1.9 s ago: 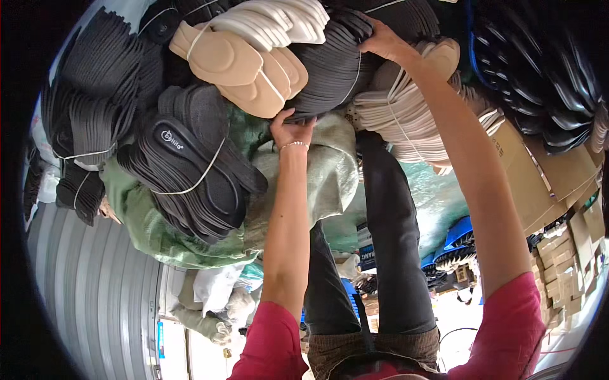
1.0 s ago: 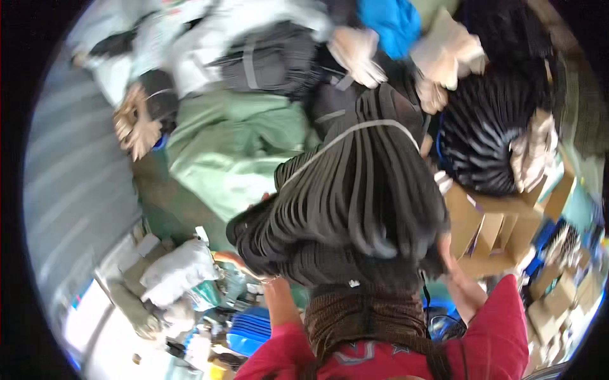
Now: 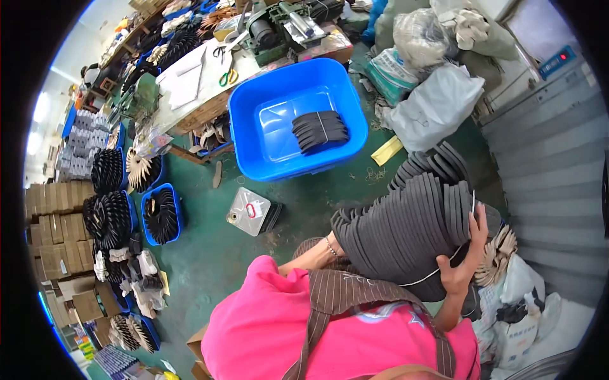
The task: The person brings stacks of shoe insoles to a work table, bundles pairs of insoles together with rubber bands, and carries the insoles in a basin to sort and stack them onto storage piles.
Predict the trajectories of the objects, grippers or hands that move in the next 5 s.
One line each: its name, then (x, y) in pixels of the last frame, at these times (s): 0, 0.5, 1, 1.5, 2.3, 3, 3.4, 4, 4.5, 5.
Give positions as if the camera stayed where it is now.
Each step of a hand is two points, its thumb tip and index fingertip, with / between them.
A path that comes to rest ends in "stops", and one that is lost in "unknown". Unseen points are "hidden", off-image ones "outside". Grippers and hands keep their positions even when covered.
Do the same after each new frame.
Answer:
large tied bundle of black insoles: (409, 226) (427, 93) (377, 52) (355, 44) (348, 53) (341, 26) (341, 26) (338, 25) (344, 34) (321, 3)
small tied bundle of black insoles: (325, 9) (325, 9) (325, 9) (325, 9) (313, 7) outside (367, 31) hidden hidden hidden
left hand: (351, 206)/(377, 208) (395, 104)/(406, 101) (386, 56)/(376, 55) (353, 62)/(348, 49) (347, 66)/(348, 64) outside (389, 49)/(375, 53) (360, 99)/(361, 95) (354, 43)/(351, 52) (335, 13)/(330, 25)
right hand: (437, 256)/(476, 215) (445, 68)/(452, 51) (362, 24)/(359, 19) (333, 20)/(331, 21) (329, 16)/(308, 7) outside outside/(359, 1) (331, 7)/(324, 2) (333, 20)/(324, 20) outside

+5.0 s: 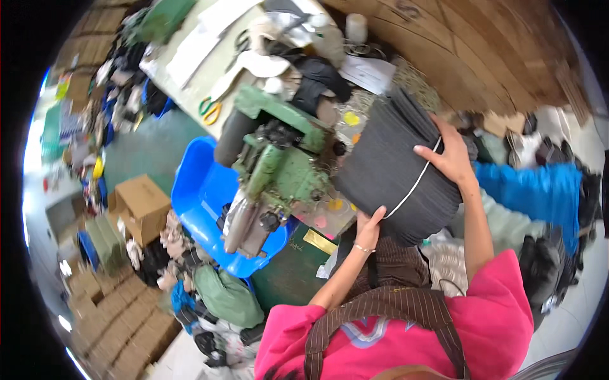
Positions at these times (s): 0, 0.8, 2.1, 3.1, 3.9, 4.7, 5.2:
large tied bundle of black insoles: (402, 169) (387, 141) (386, 147) (362, 193) stops
loose stack of black insoles: hidden hidden hidden (383, 123) (293, 257) (242, 279) (244, 278)
left hand: (382, 208)/(370, 192) (391, 135)/(374, 112) (373, 150)/(351, 133) (386, 129)/(381, 107) (318, 306)/(262, 248) (269, 285)/(243, 281) (242, 281)/(234, 268)
right hand: (417, 150)/(433, 116) (403, 137)/(411, 112) (389, 164)/(395, 116) (402, 160)/(401, 106) (326, 265)/(320, 226) (263, 294)/(260, 286) (262, 291)/(256, 268)

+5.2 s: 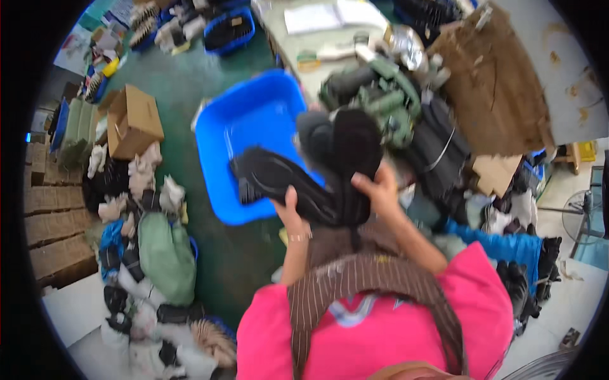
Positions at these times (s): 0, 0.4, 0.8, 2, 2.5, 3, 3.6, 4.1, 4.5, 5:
loose stack of black insoles: (309, 180) (259, 222) (293, 218) (275, 215) (287, 217) (304, 207) (295, 207) (309, 205) (310, 203) (313, 200)
small handful of black insoles: (350, 157) (353, 173) (347, 178) (358, 178) (350, 165) (331, 148) hidden hidden hidden hidden
left hand: (290, 191)/(276, 182) (244, 222)/(256, 208) (285, 218)/(276, 208) (281, 222)/(283, 192) (281, 221)/(288, 194) (317, 213)/(312, 198) (305, 211)/(307, 191) (321, 210)/(319, 195) (322, 208)/(320, 194) (319, 204)/(320, 193)
right hand: (353, 181)/(357, 159) (360, 177)/(361, 164) (350, 169)/(347, 170) (365, 182)/(368, 171) (357, 174)/(358, 165) (334, 186)/(333, 186) (366, 180)/(370, 173) (349, 166)/(346, 170) (357, 163)/(355, 161) (344, 173)/(344, 176)

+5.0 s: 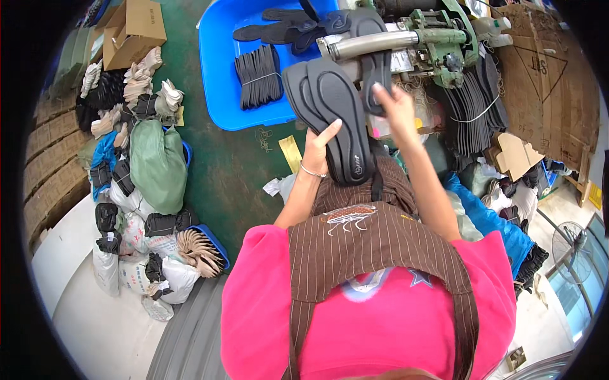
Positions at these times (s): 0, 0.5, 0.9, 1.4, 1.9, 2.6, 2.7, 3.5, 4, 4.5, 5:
large tied bundle of black insoles: (472, 107) (472, 107) (472, 107) (472, 107) (472, 107) (487, 104) (489, 105) (478, 103) (477, 113) (468, 113) (464, 108)
loose stack of black insoles: (330, 116) (334, 115) (335, 120) (324, 120) (501, 133) hidden hidden hidden hidden hidden hidden
left hand: (337, 122)/(340, 109) (340, 120)/(342, 110) (318, 113)/(349, 109) (336, 120)/(340, 118) (450, 147)/(454, 126) (481, 92)/(481, 92) (492, 107)/(493, 107) (488, 124)/(490, 104) (478, 127)/(482, 119) (469, 125)/(470, 115) (468, 125)/(468, 116)
right hand: (374, 92)/(373, 95) (365, 102)/(360, 101) (388, 83)/(384, 87) (382, 82)/(385, 88) (492, 150)/(493, 146) (475, 121)/(483, 110) (472, 121)/(478, 113) (486, 94)/(481, 92) (490, 118)/(483, 106) (480, 107)/(486, 95) (467, 125)/(492, 99)

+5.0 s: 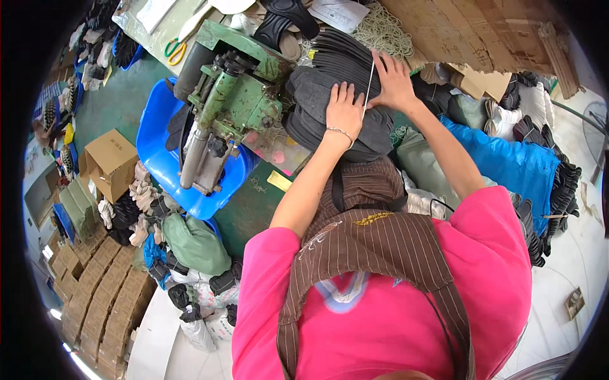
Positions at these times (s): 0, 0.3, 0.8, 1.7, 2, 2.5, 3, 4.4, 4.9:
large tied bundle of black insoles: (343, 95) (344, 95) (341, 97) (345, 99) (342, 98) (348, 99) (344, 103) (338, 116) (351, 111)
thick loose stack of black insoles: hidden hidden hidden hidden hidden (375, 84) (386, 86) (406, 105) (443, 103)
left hand: (363, 106)/(360, 94) (360, 108)/(355, 101) (357, 109)/(351, 104) (355, 113)/(349, 112) (355, 111)/(349, 109) (355, 108)/(349, 106) (355, 105)/(347, 100) (386, 102)/(389, 88) (378, 88)/(379, 91)
right hand: (370, 101)/(375, 51) (370, 96)/(372, 47) (365, 102)/(374, 73) (366, 97)/(366, 64) (362, 99)/(363, 66) (373, 91)/(366, 60) (385, 85)/(385, 81) (394, 98)/(411, 95) (436, 102)/(421, 85)

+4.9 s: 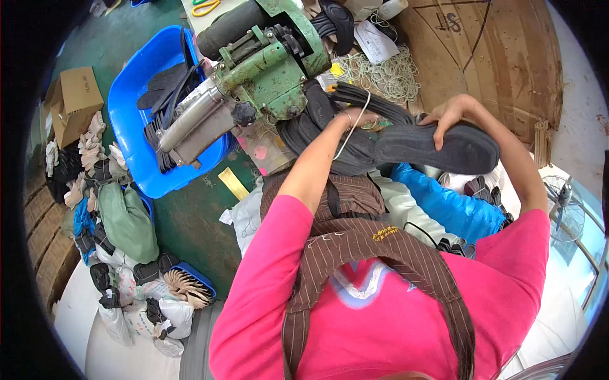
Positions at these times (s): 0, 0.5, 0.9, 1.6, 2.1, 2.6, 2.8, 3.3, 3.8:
large tied bundle of black insoles: (338, 131) (340, 128) (333, 133) (365, 85) (383, 96) stops
thick loose stack of black insoles: (438, 148) (434, 122) (413, 132) (439, 132) (186, 196) (152, 218) (156, 214) (165, 217) (159, 224)
small handful of black insoles: hidden hidden hidden hidden hidden hidden (171, 201) (224, 175) (232, 145)
left hand: (374, 118)/(372, 121) (351, 109)/(354, 111) (322, 146)/(285, 145) (380, 98)/(387, 107) (176, 213)/(186, 162) (182, 254)/(139, 221) (184, 240)/(140, 222) (159, 229)/(154, 213) (147, 234)/(150, 217)
right hand: (437, 146)/(420, 128) (438, 139)/(443, 95) (414, 154)/(438, 109) (433, 169)/(481, 131) (260, 243)/(235, 189) (195, 248)/(187, 207) (194, 244)/(193, 214) (234, 205)/(235, 180) (236, 170)/(237, 149)

